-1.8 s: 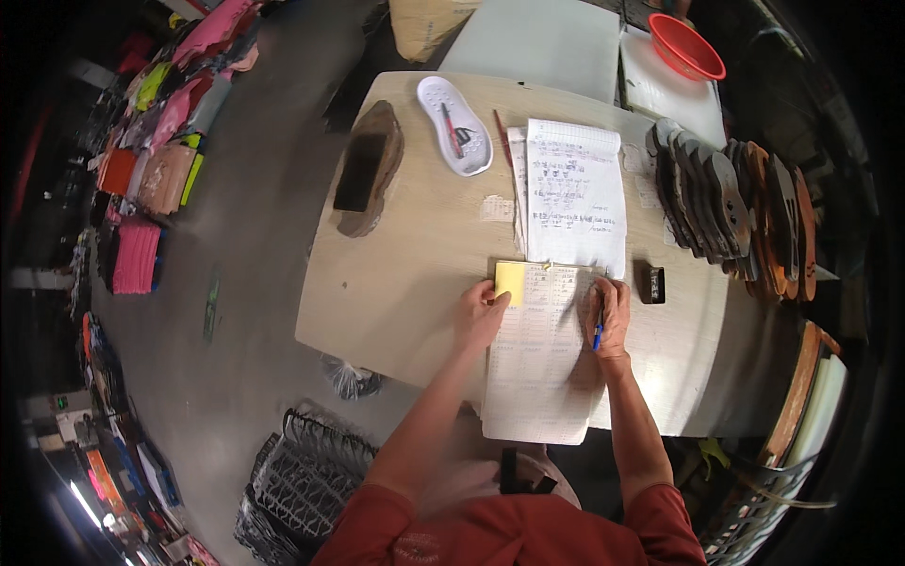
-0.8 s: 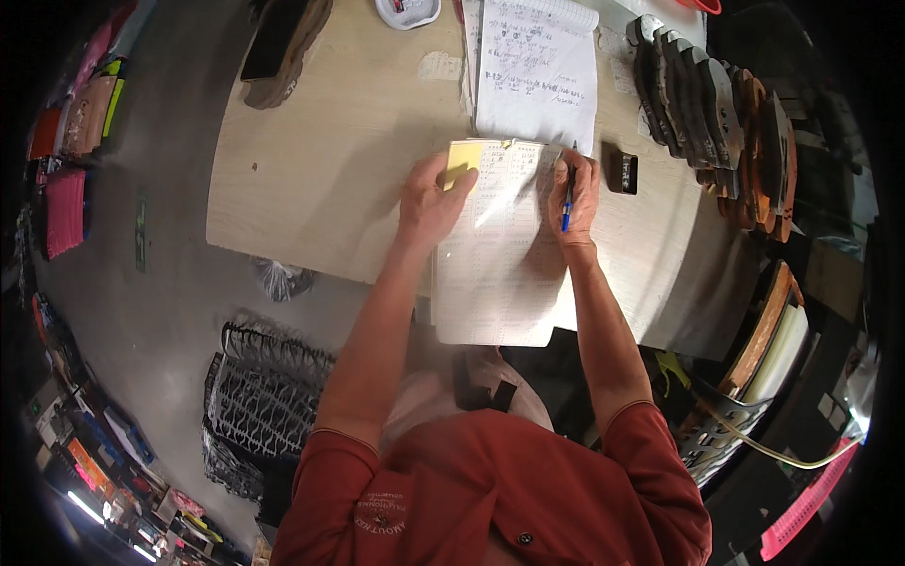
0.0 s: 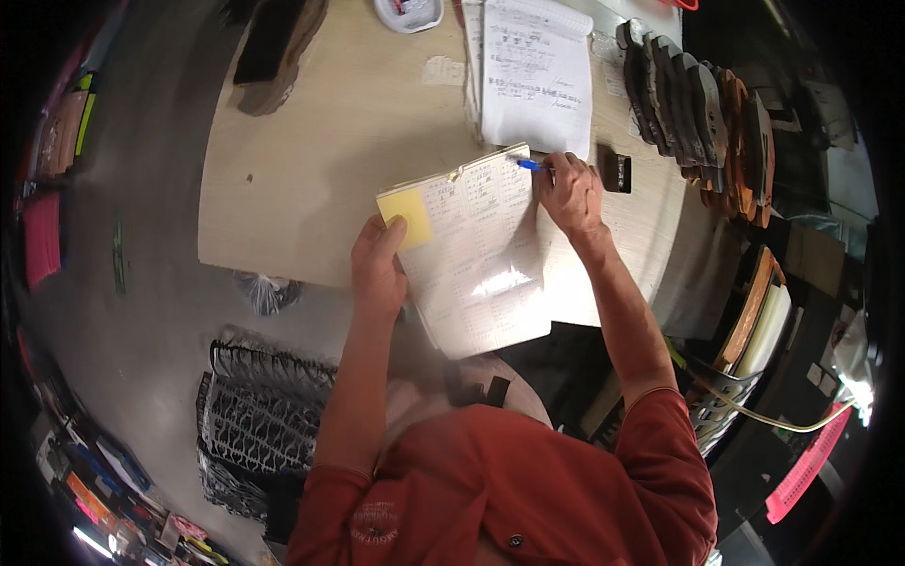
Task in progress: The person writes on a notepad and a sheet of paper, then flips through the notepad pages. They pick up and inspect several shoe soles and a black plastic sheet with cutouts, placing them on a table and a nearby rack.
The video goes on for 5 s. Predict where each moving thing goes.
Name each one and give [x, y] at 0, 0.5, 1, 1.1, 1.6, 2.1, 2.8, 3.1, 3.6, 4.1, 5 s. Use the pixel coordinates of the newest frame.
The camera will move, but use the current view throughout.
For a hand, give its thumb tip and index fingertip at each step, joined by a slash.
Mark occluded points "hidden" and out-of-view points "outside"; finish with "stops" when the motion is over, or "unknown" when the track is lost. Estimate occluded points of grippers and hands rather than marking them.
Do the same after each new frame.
pad of label sheets with yellow backing: [474, 252] [421, 293] [408, 289] [408, 271] [379, 206] [381, 202] [365, 165] stops
gray pen with blue end: [537, 167] [531, 160] [583, 160] [590, 162] [513, 154] [429, 103] stops
dark red pen: [458, 14] [458, 14] [458, 14] [458, 14] [458, 14] [458, 14] [459, 1] [475, 0] [562, 124] [555, 136] [550, 143]
left hand: [396, 219]/[401, 209] [345, 286]/[349, 274] [329, 282]/[338, 272] [328, 253]/[335, 243] [304, 147]/[298, 140] [313, 148]/[310, 132] [317, 152]/[312, 136] [311, 148]/[309, 136] [287, 149]/[288, 136] [479, 161]/[496, 127] [479, 159]/[489, 131]
right hand: [546, 168]/[552, 164] [543, 178]/[554, 177] [552, 163]/[556, 168] [562, 158]/[558, 159] [506, 132]/[503, 116] [470, 44]/[468, 42] outside outside [567, 95]/[542, 101] [528, 98]/[523, 110] [507, 111]/[509, 105]

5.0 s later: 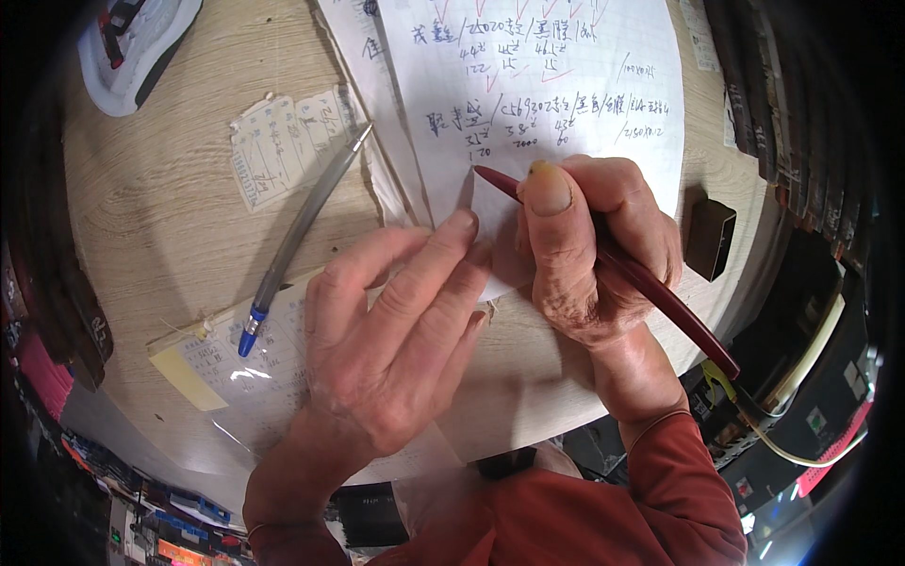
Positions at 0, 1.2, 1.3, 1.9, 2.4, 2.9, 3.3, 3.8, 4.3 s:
pad of label sheets with yellow backing: [262, 389] [262, 389] [262, 389] [262, 389] [262, 389] [262, 389] [262, 389] [262, 389] [358, 438]
dark red pen: [615, 258] [627, 259] [628, 256] [632, 254] [670, 238] [618, 312] [612, 321] [535, 318] [523, 341]
white sticker label: hidden hidden hidden hidden hidden hidden hidden [241, 323] [293, 321]
white sticker label: hidden hidden hidden hidden hidden hidden hidden [291, 297] [355, 306]
white sticker label: hidden hidden hidden hidden hidden hidden hidden [353, 285] [423, 303]
left hand: [458, 310]/[466, 250] [455, 311]/[469, 249] [457, 314]/[471, 247] [453, 313]/[469, 253] [375, 347]/[414, 277] [87, 402]/[89, 307] [183, 373]/[133, 340] [248, 380]/[173, 361] [265, 369]/[210, 352]
right hand: [505, 196]/[508, 181] [509, 199]/[517, 175] [511, 204]/[519, 178] [543, 176]/[551, 191] [623, 154]/[589, 196] [514, 263]/[541, 275] [511, 266]/[535, 263] [512, 273]/[486, 269] [514, 353]/[483, 281]

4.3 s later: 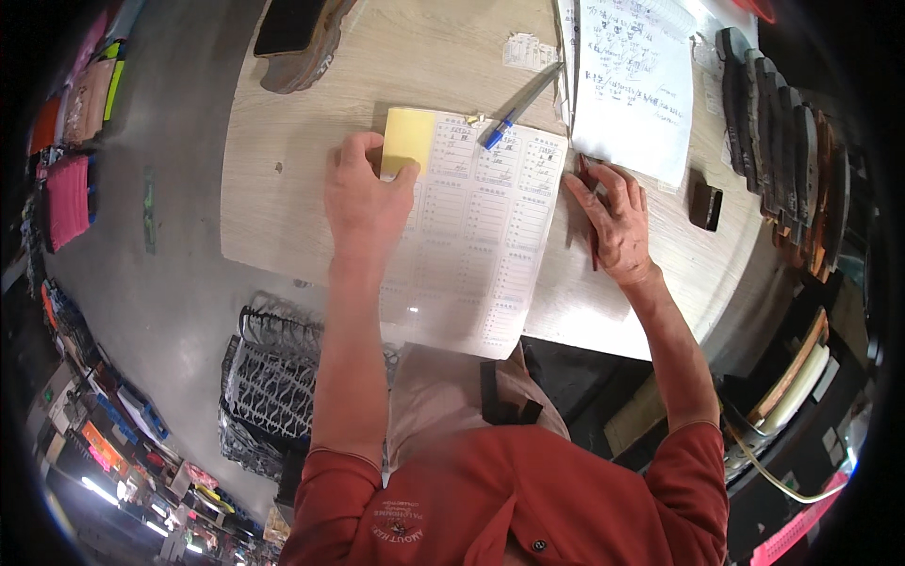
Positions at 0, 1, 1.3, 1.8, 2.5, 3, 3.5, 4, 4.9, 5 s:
pad of label sheets with yellow backing: [464, 233] [442, 257] [475, 318] [534, 527] outside outside outside outside [532, 526] [530, 507]
dark red pen: [590, 212] [568, 216] [555, 195] stops
white sticker label: [452, 150] hidden hidden [511, 476] hidden hidden hidden hidden [584, 497] [587, 479]
left hand: [412, 170]/[372, 144] [339, 248]/[341, 225] [377, 305]/[379, 274] [412, 520]/[429, 468] outside outside outside outside [520, 548]/[538, 525] [520, 539]/[533, 520]
right hand: [582, 219]/[571, 180] [570, 201]/[561, 164] [610, 213]/[599, 176] [657, 414]/[718, 309] outside outside outside outside [559, 521]/[572, 524] [564, 503]/[574, 509]

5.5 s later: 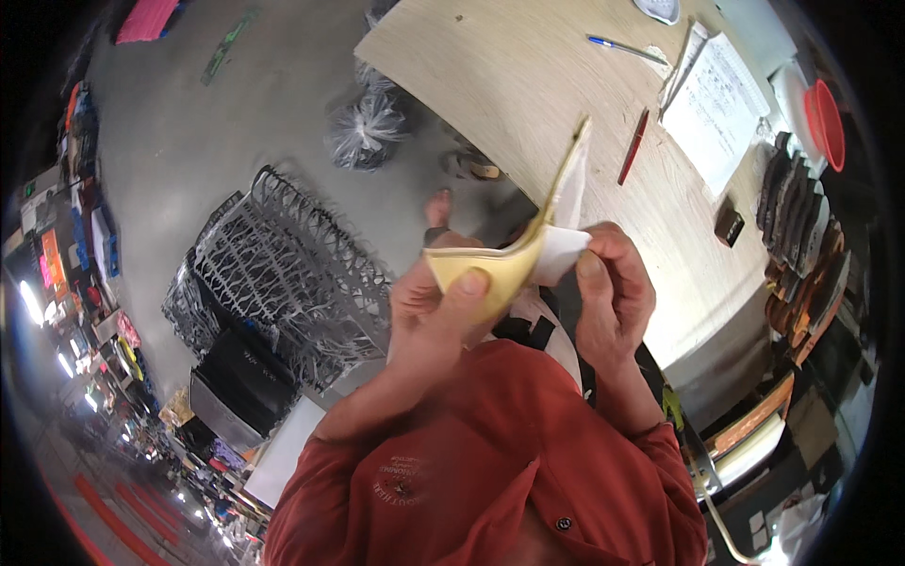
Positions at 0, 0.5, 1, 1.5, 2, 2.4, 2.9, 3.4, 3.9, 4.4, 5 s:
pad of label sheets with yellow backing: [520, 248] [315, 191] [223, 182] [238, 173] [282, 188] [300, 190] [294, 180] [253, 145] [204, 134] [201, 113] [207, 110]
white sticker label: [560, 252] [345, 186] [243, 166] [252, 155] [324, 96] [346, 121] [361, 138] hidden hidden hidden [209, 92]
white sticker label: hidden hidden hidden hidden hidden hidden hidden [252, 144] [203, 137] [201, 116] [208, 112]
white sticker label: hidden hidden hidden hidden hidden hidden hidden [264, 116] [211, 107] [208, 90] hidden
left hand: [478, 275]/[499, 261] [281, 209]/[297, 197] [199, 193]/[214, 180] [220, 186]/[235, 175] [267, 197]/[279, 191] [290, 207]/[298, 204] [266, 200]/[276, 202] [222, 182]/[241, 172] [186, 161]/[193, 151] [191, 141]/[193, 133] [198, 133]/[197, 125]
right hand: [583, 257]/[576, 248] [360, 180]/[362, 173] [243, 180]/[244, 169] [265, 141]/[265, 134] [325, 102]/[329, 97] [335, 118]/[332, 116] [364, 151]/[364, 147] [271, 109]/[278, 117] [224, 97]/[232, 96] [202, 127]/[193, 111] [208, 122]/[203, 109]

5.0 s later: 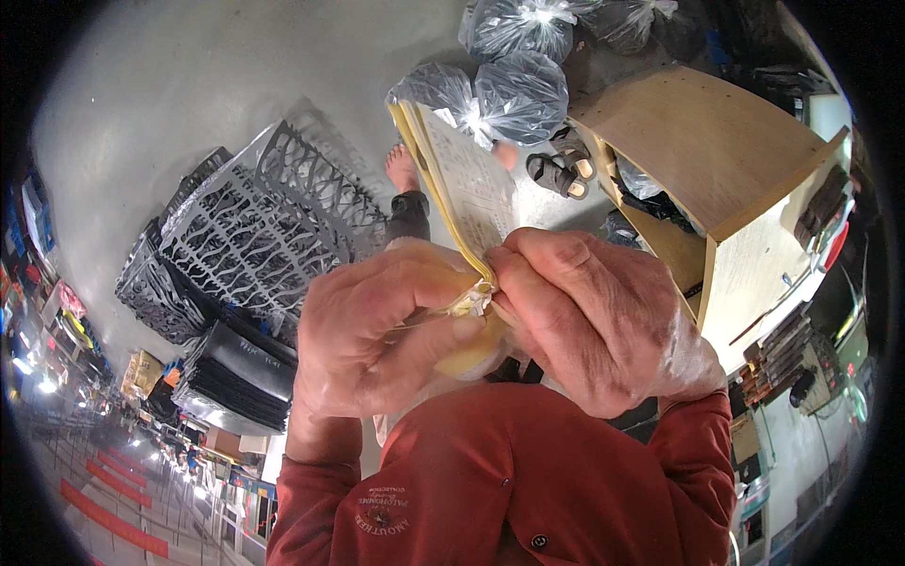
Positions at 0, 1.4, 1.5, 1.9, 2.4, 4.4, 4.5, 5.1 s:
pad of label sheets with yellow backing: [464, 212] [609, 170] [595, 143] [532, 55] [440, 5] outside outside outside
white sticker label: [484, 233] [652, 189] [672, 156] [631, 48] outside outside stops
left hand: [478, 323]/[466, 292] [566, 215]/[554, 207] [542, 165]/[534, 160] [475, 40]/[465, 37] [405, 6]/[402, 6] outside outside outside
right hand: [513, 297]/[506, 254] [705, 196]/[696, 189] [732, 171]/[712, 167] [647, 47]/[640, 48] outside outside outside outside

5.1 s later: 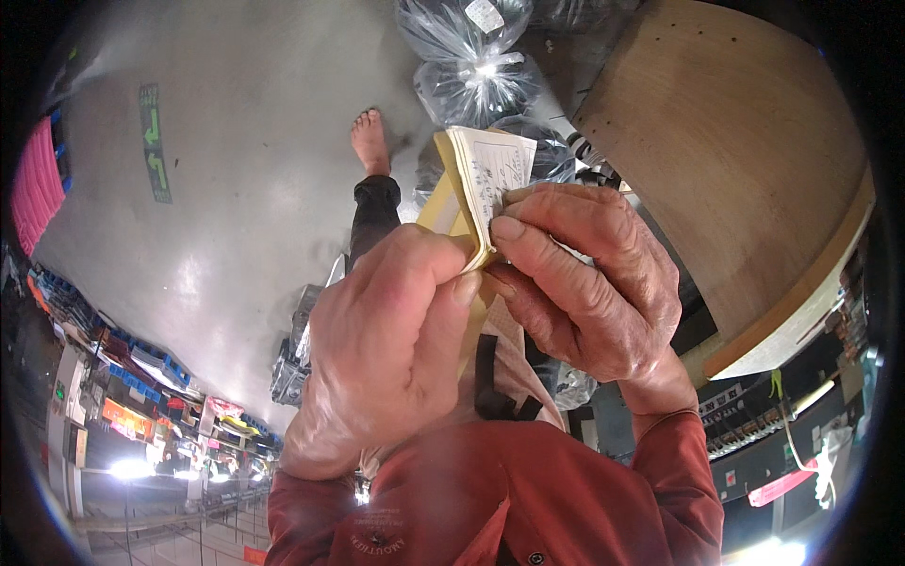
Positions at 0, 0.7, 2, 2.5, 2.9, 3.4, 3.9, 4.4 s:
pad of label sheets with yellow backing: [474, 205] [535, 213] [499, 105] [464, 186] [454, 183] [457, 232] [436, 230] [423, 248]
white sticker label: [482, 14] [482, 14] [482, 14] [482, 14] outside outside outside outside
white sticker label: [498, 181] [646, 180] outside stops
tied pair of clear bags of dark pieces: [472, 59] [472, 59] [472, 59] [460, 30] outside outside stops
tied pair of clear bags of dark pieces: [540, 150] [540, 150] [540, 150] [540, 150] [540, 150] [540, 150] [513, 161] [538, 106]
left hand: [459, 285]/[458, 262] [473, 257]/[468, 260] [516, 153]/[520, 145] [500, 233]/[497, 235] [501, 233]/[496, 236] [497, 298]/[491, 301] [469, 303]/[462, 302] [446, 327]/[444, 326]
right hand: [487, 271]/[509, 223] [711, 197]/[683, 186] outside [473, 68]/[486, 63] outside [563, 163]/[574, 163] [477, 222]/[483, 226] [501, 204]/[509, 204]

